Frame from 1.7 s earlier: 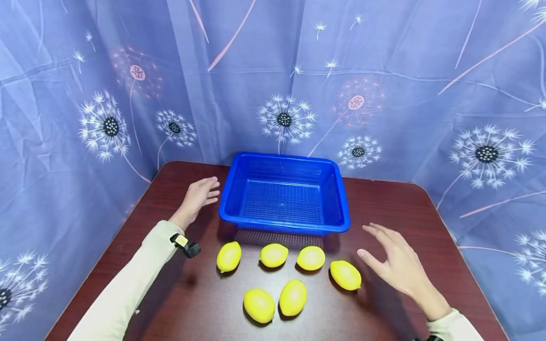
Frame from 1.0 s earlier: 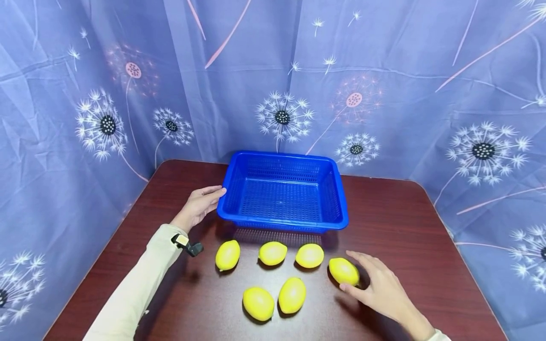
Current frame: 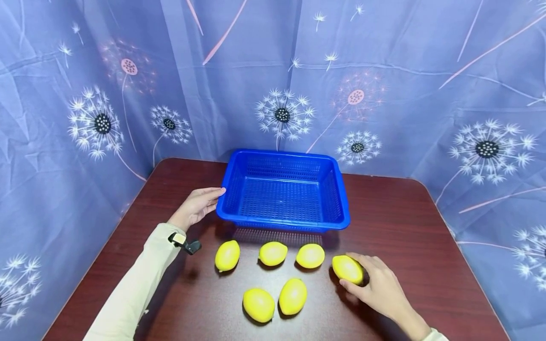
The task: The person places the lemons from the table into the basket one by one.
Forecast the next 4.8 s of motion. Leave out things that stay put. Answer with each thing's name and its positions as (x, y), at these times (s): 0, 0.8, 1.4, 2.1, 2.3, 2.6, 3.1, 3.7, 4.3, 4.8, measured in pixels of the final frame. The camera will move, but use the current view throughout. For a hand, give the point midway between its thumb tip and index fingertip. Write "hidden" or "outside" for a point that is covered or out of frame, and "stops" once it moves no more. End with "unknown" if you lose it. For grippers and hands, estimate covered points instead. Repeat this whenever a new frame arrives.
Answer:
yellow lemon: (348, 270) (350, 219) (323, 179) (306, 173) (305, 176) (306, 180) (305, 184) stops
right hand: (347, 269) (351, 219) (324, 179) (307, 174) (307, 177) (308, 181) (308, 181) (320, 171) (322, 216) (309, 264)

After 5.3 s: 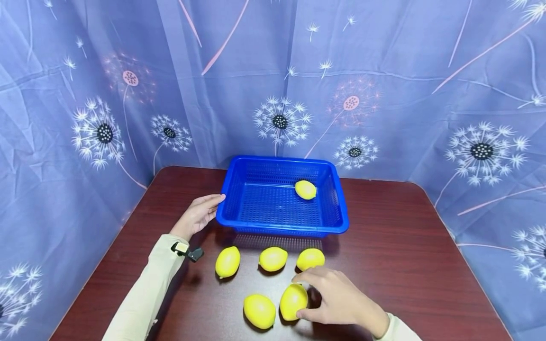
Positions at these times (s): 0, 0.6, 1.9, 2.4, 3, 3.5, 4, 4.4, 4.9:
yellow lemon: (293, 302) (294, 302) (308, 271) (307, 243) (299, 199) (292, 182) (287, 180) (285, 183) (283, 187)
right hand: (297, 300) (293, 305) (307, 275) (308, 243) (300, 200) (293, 182) (287, 181) (285, 184) (283, 188)

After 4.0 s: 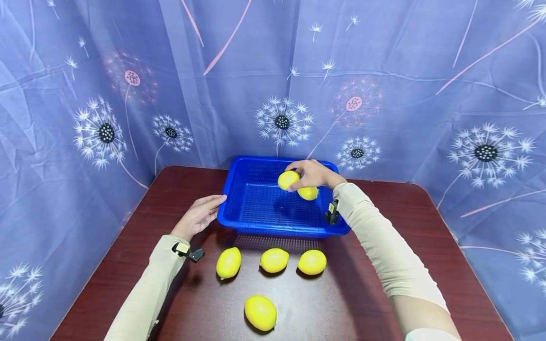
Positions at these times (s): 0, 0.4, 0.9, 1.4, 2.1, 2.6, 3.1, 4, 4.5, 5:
right hand: (289, 182) (287, 185) (285, 188) (286, 181) (306, 189) (314, 224) (313, 256) (310, 263) (314, 262) (318, 258)

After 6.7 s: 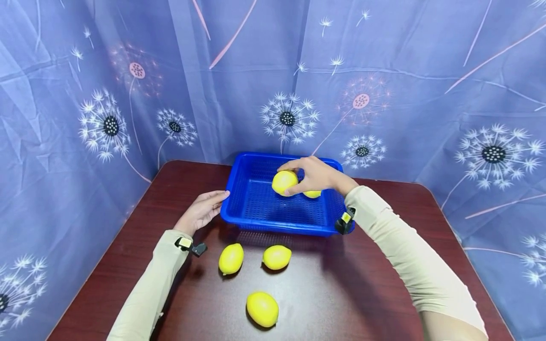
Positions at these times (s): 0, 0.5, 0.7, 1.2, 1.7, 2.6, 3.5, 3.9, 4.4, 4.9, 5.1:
yellow lemon: (285, 183) (275, 175) (271, 176) (265, 179) (264, 184) stops
right hand: (284, 182) (274, 176) (270, 177) (265, 180) (264, 184) (268, 172) (280, 203) (280, 230) (271, 270) (266, 296) (265, 303)

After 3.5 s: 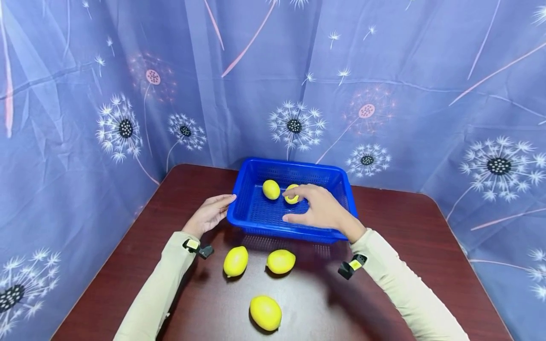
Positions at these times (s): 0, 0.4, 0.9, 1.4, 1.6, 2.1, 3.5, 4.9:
yellow lemon: (265, 313) (265, 313) (265, 313) (265, 313) (265, 313) (265, 312) (279, 299) (314, 226)
right hand: (286, 207) (285, 233) (276, 272) (271, 299) (269, 305) (264, 313) (277, 300) (314, 227)

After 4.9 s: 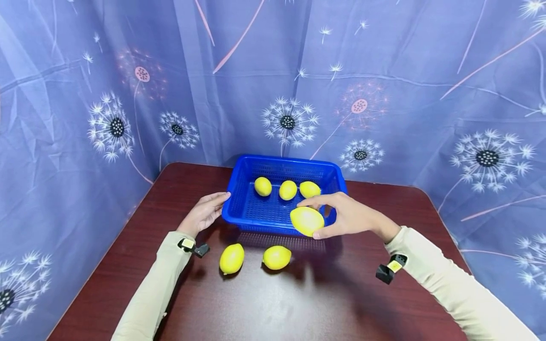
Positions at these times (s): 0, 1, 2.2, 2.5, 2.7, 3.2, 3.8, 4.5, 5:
yellow lemon: (307, 221) (310, 191) (303, 200) (298, 203) stops
right hand: (308, 222) (308, 193) (310, 204) (308, 201) (305, 198) (302, 196) (297, 222) (287, 262) (280, 258)

